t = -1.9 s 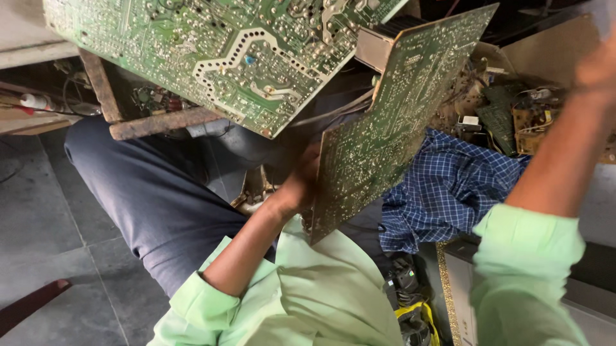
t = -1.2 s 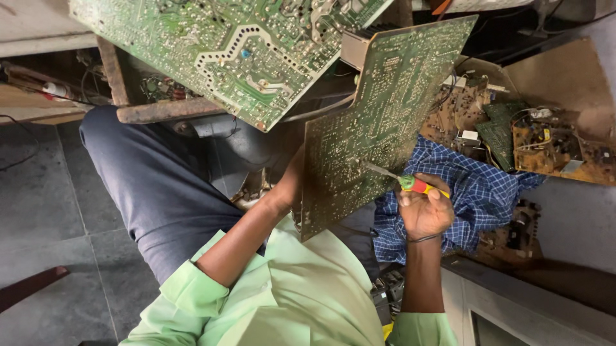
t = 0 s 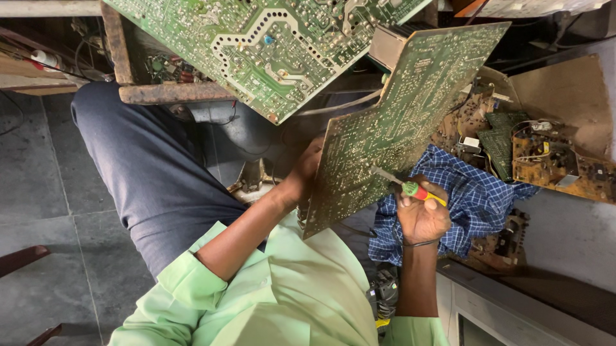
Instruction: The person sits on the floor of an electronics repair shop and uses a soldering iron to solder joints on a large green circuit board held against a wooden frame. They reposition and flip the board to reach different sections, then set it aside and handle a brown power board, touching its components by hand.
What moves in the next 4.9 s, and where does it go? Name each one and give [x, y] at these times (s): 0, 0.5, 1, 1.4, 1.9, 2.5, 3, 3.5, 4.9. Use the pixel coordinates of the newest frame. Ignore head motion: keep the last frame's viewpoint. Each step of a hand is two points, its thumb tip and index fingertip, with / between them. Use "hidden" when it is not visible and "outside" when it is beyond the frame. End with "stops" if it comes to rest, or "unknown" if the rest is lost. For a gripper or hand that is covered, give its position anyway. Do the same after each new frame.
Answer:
soldering iron with yellow, red and green handle: [414, 190] [410, 192] [409, 192] [411, 192] [413, 193] [411, 195] [410, 203] [410, 203] [416, 219]
left hand: [335, 153]/[351, 153] [337, 150]/[354, 157] [334, 153]/[351, 156] [334, 149]/[349, 142] [334, 149]/[345, 140] [334, 148]/[347, 142] [337, 155]/[345, 135] [342, 160]/[349, 137] [345, 158]/[362, 142]
right hand: [430, 205]/[427, 187] [424, 205]/[424, 189] [422, 206]/[422, 186] [427, 206]/[424, 187] [429, 209]/[429, 188] [428, 211]/[425, 191] [428, 221]/[426, 199] [425, 221]/[425, 198] [422, 240]/[427, 224]

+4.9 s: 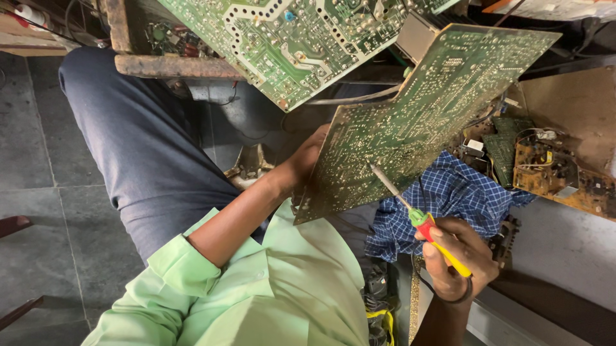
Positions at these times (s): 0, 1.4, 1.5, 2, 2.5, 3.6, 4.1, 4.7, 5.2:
circuit board with green underside and brown component side: [412, 123] [409, 124] [409, 124] [408, 124] [406, 124] [402, 123] [403, 123] [403, 125] [461, 153]
soldering iron with yellow, red and green handle: [422, 222] [420, 227] [420, 227] [419, 228] [419, 227] [419, 227] [421, 227] [431, 228] [601, 149]
left hand: [353, 153]/[372, 137] [343, 147]/[355, 134] [342, 146]/[354, 133] [341, 142]/[355, 130] [334, 134]/[353, 123] [334, 141]/[344, 125] [330, 141]/[339, 125] [337, 142]/[347, 124] [407, 166]/[399, 161]
right hand: [426, 244]/[433, 228] [423, 244]/[430, 234] [424, 244]/[431, 235] [420, 243]/[425, 238] [418, 240]/[424, 236] [418, 241]/[425, 237] [419, 242]/[429, 235] [441, 249]/[452, 238] [529, 242]/[598, 176]

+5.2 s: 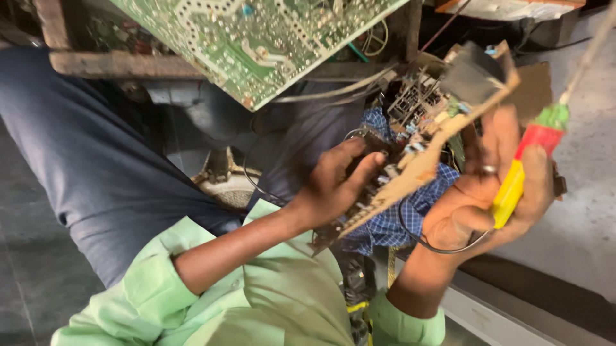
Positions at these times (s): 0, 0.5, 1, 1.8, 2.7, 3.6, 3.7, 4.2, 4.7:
circuit board with green underside and brown component side: [424, 144] [446, 151] [454, 160] [455, 157] [449, 158] stops
soldering iron with yellow, red and green handle: [545, 133] [567, 164] [569, 193] [546, 190] [524, 190] [522, 194] stops
small dark electronic component: hidden hidden [370, 170] [354, 157] [352, 158] [344, 146] [339, 144] hidden hidden
left hand: [375, 159]/[367, 155] [388, 168]/[392, 173] [363, 159]/[370, 170] [346, 146]/[350, 158] [346, 146]/[350, 157] [339, 134]/[340, 150] [335, 131]/[337, 145] [346, 145]/[353, 142] [340, 134]/[342, 140]
right hand: [489, 223]/[543, 158] [498, 206]/[581, 181] [510, 236]/[586, 217] [512, 240]/[558, 211] [514, 222]/[537, 192] [511, 226]/[536, 196] stops

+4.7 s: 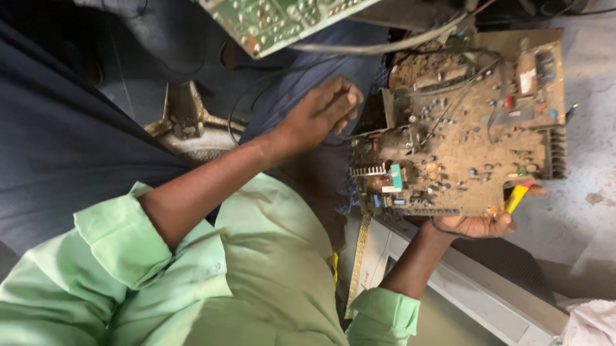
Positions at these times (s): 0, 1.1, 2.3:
soldering iron with yellow, red and green handle: [524, 188] [522, 187] [545, 187]
left hand: [353, 99]/[355, 106] [361, 116]/[360, 114] [515, 165]/[529, 151]
right hand: [504, 216]/[538, 192] [508, 216]/[543, 187] [510, 225]/[556, 199]

